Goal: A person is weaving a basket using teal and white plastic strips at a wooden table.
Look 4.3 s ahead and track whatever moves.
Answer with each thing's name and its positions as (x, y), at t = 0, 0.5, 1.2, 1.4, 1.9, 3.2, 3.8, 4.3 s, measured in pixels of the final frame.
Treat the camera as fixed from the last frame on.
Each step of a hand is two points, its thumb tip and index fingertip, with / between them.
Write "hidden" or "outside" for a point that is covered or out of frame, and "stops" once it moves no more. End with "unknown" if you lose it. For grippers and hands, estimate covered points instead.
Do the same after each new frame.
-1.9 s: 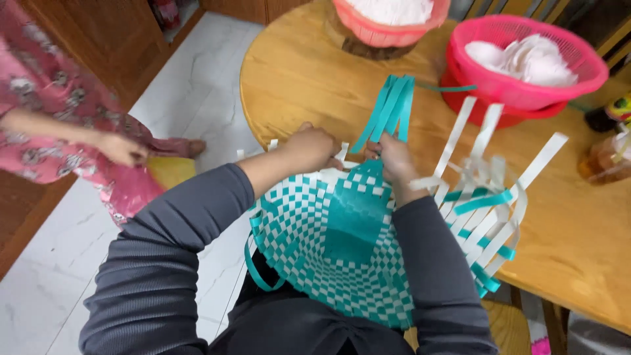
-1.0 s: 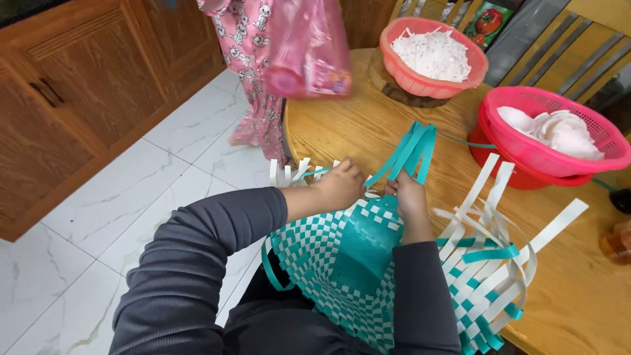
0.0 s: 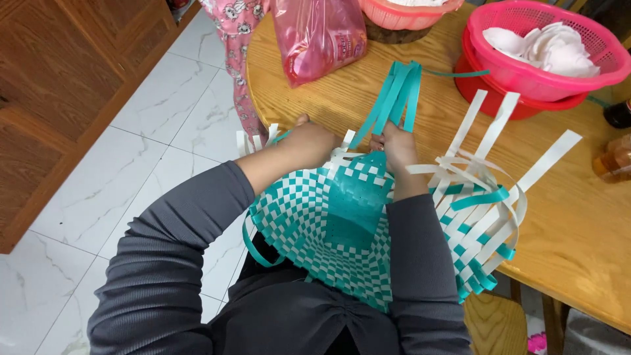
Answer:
teal and white woven basket: (355, 219) (353, 219) (355, 221) (355, 222) (357, 224) (352, 231) (360, 233) (351, 204)
left hand: (326, 158)/(324, 156) (326, 157)/(320, 150) (340, 150)/(352, 129) (355, 155)/(364, 150) (355, 157)/(356, 166) (364, 167)/(369, 169) (369, 166)/(378, 167) (379, 162)/(379, 168)
right hand: (383, 122)/(378, 131) (382, 123)/(383, 133) (382, 127)/(383, 131) (381, 122)/(379, 131) (379, 128)/(374, 135) (398, 125)/(400, 137) (398, 133)/(402, 145) (404, 136)/(409, 135)

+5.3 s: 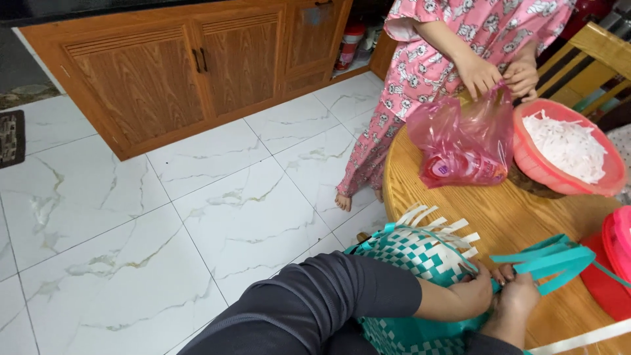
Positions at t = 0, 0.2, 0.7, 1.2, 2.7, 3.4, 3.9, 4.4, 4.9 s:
teal and white woven basket: (426, 298) (425, 300) (426, 300) (428, 300) (420, 325) (425, 328) (426, 316) (426, 316) (438, 331)
left hand: (471, 276)/(467, 279) (471, 278)/(463, 281) (471, 279)/(463, 281) (471, 276)/(466, 278) (465, 286)/(470, 269) (511, 340)/(513, 331) unknown
right hand: (515, 265)/(520, 273) (514, 268)/(521, 272) (517, 262)/(521, 274) (515, 264)/(520, 272) (514, 263)/(511, 273) (515, 261)/(511, 275) (518, 262)/(514, 274) (523, 256)/(522, 273) (520, 258)/(503, 266)

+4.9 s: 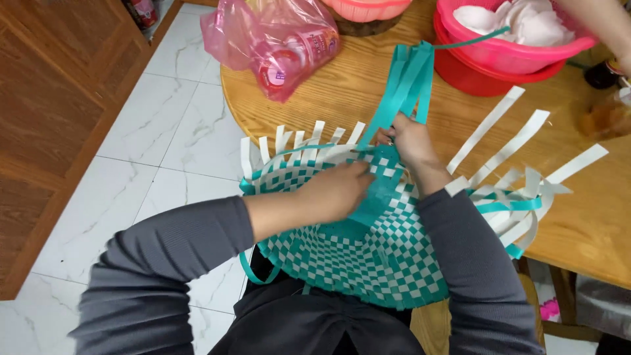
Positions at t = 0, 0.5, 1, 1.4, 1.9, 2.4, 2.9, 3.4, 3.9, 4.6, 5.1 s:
teal and white woven basket: (363, 225) (363, 218) (357, 219) (355, 219) stops
left hand: (363, 188)/(367, 183) (391, 168)/(403, 158) (387, 174)/(393, 164) (365, 166)/(373, 152) (360, 168)/(375, 146) (361, 159)/(373, 146) (357, 139)/(365, 137) (348, 143)/(352, 146) (344, 140)/(343, 148) (334, 142)/(341, 132) (338, 131)/(343, 134)
right hand: (385, 111)/(380, 126) (379, 115)/(393, 130) (379, 109)/(390, 126) (376, 112)/(389, 122) (376, 101)/(380, 114) (374, 103)/(380, 116) (384, 104)/(389, 120) (382, 103)/(390, 121) (382, 111)/(391, 123) (387, 111)/(391, 125) (383, 113)/(389, 130)

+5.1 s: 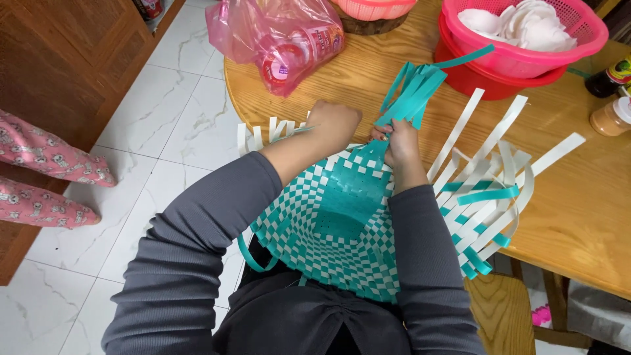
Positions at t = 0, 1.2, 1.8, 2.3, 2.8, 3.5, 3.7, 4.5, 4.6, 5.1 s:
left hand: (340, 127)/(345, 130) (326, 129)/(339, 122) (404, 155)/(397, 161) (397, 169)/(394, 180) (395, 161)/(399, 175) (392, 165)/(391, 172) (390, 170)/(386, 171) (383, 173)/(380, 168) stops
right hand: (386, 111)/(391, 127) (378, 116)/(385, 130) (380, 108)/(378, 118) (397, 118)/(395, 125) (398, 114)/(392, 126) (396, 120)/(392, 125) (396, 116)/(391, 119) (394, 112)/(385, 125) (395, 117)/(389, 128) (395, 115)/(389, 115)

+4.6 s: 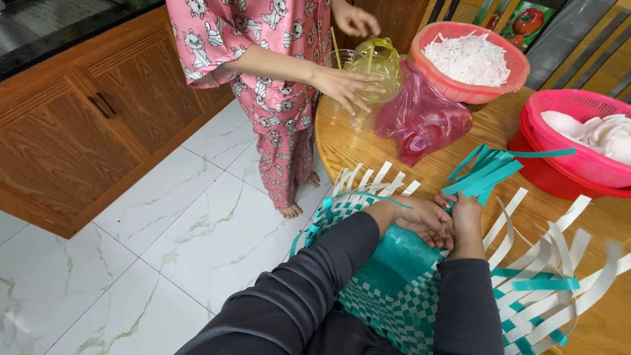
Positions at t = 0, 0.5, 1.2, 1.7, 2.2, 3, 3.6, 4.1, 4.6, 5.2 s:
left hand: (443, 239)/(443, 232) (444, 239)/(445, 234) (451, 232)/(455, 243) (451, 230)/(455, 243) (450, 229)/(454, 243) (450, 229)/(454, 243) (451, 229)/(455, 243) (451, 230)/(455, 244) stops
right hand: (460, 191)/(451, 200) (459, 190)/(452, 188) (457, 190)/(444, 194) (453, 194)/(447, 192) (457, 197)/(448, 187) (452, 191)/(443, 196) (459, 191)/(447, 200) stops

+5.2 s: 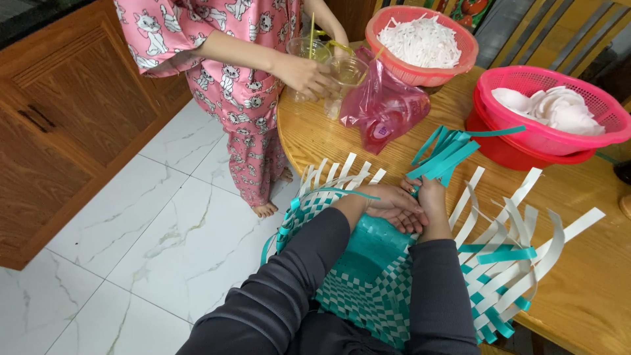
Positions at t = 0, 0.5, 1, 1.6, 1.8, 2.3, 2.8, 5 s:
left hand: (422, 212)/(428, 226) (423, 211)/(427, 224) (422, 211)/(427, 224) (447, 140)/(458, 97) (417, 138)/(427, 83) (376, 254)/(363, 171) (336, 234)/(320, 159) (222, 165)/(111, 170)
right hand: (426, 176)/(416, 181) (425, 178)/(421, 180) (424, 175)/(418, 176) (432, 170)/(419, 170) (430, 169)/(428, 173) (428, 180)/(434, 176) (428, 183)/(434, 178) (436, 183)/(440, 179)

